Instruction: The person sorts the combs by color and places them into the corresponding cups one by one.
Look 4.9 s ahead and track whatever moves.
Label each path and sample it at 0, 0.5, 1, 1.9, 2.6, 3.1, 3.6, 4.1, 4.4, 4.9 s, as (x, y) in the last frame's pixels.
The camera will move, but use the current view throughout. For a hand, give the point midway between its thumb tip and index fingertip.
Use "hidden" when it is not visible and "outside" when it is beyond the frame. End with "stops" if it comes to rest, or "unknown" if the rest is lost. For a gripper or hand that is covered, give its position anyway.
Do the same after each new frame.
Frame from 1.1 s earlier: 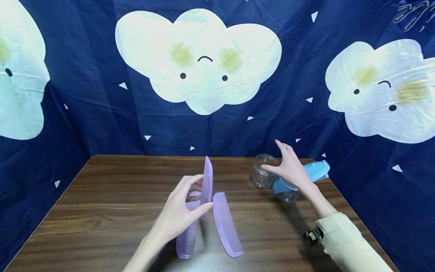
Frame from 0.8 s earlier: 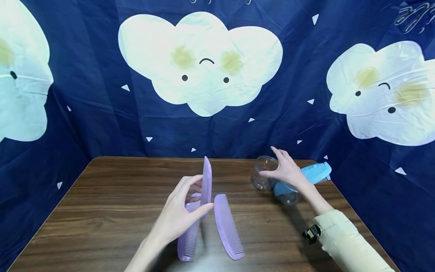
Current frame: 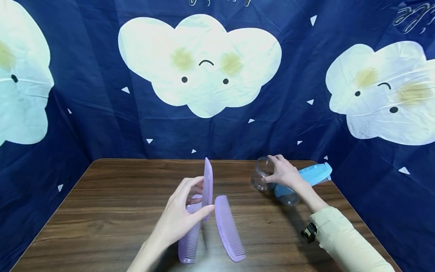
purple comb: (208, 187) (207, 187) (207, 186) (219, 177) (237, 167) (247, 171) (251, 178) (254, 185) (262, 192) (259, 193)
clear plastic cup: (264, 175) (260, 176) (256, 181) (253, 190) (253, 198) (252, 201) stops
left hand: (204, 193) (204, 193) (203, 193) (217, 181) (235, 170) (244, 171) (247, 179) (249, 187) (249, 187) (232, 186)
right hand: (260, 168) (256, 170) (251, 175) (248, 185) (248, 192) (248, 196) (248, 196) (248, 197) (246, 198) (245, 200)

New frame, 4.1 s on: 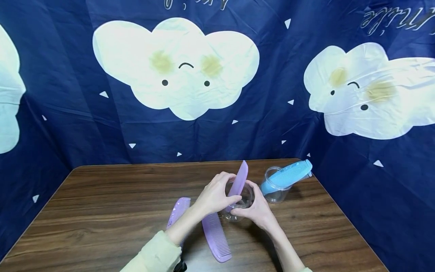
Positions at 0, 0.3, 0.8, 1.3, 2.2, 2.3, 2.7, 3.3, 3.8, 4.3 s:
purple comb: (239, 185) (246, 191) stops
left hand: (233, 187) (233, 187) (216, 187) (210, 206) (208, 237) (208, 237) (207, 237) (207, 236) (206, 234) (205, 228)

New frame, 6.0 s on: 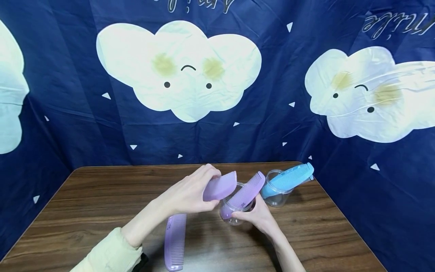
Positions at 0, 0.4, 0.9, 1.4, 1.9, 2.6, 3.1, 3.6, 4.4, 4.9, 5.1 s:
purple comb: (217, 189) (219, 179) (229, 170) (235, 167) (239, 173) (240, 182) (247, 195) stops
left hand: (213, 191) (215, 183) (224, 173) (231, 170) (235, 175) (236, 183) (235, 185) (226, 183) (205, 190) (195, 197) (192, 199)

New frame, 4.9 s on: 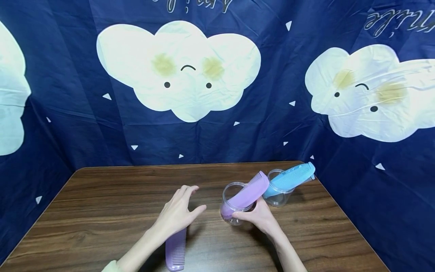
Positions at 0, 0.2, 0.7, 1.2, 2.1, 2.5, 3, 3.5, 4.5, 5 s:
purple comb: (177, 239) (177, 239) (177, 239) (179, 237) (179, 236) (177, 235) (177, 234) (178, 232) (187, 215) (193, 205)
left hand: (196, 197) (192, 200) (184, 205) (181, 214) (178, 224) (176, 223) (176, 223) (175, 221) (184, 204) (188, 194)

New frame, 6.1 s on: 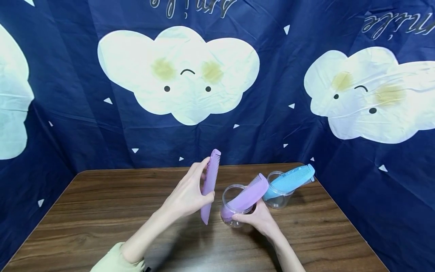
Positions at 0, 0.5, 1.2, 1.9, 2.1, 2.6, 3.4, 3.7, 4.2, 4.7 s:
purple comb: (210, 186) (219, 179) (235, 171) (238, 177) (237, 179) (245, 192) stops
left hand: (205, 175) (214, 169) (228, 160) (233, 168) (233, 170) (231, 176) (210, 178) (205, 181) (190, 183) (181, 185)
right hand: (233, 205) (233, 206) (232, 205) (232, 205) (232, 206) (233, 204) (232, 204) (234, 204) (250, 190) (252, 180)

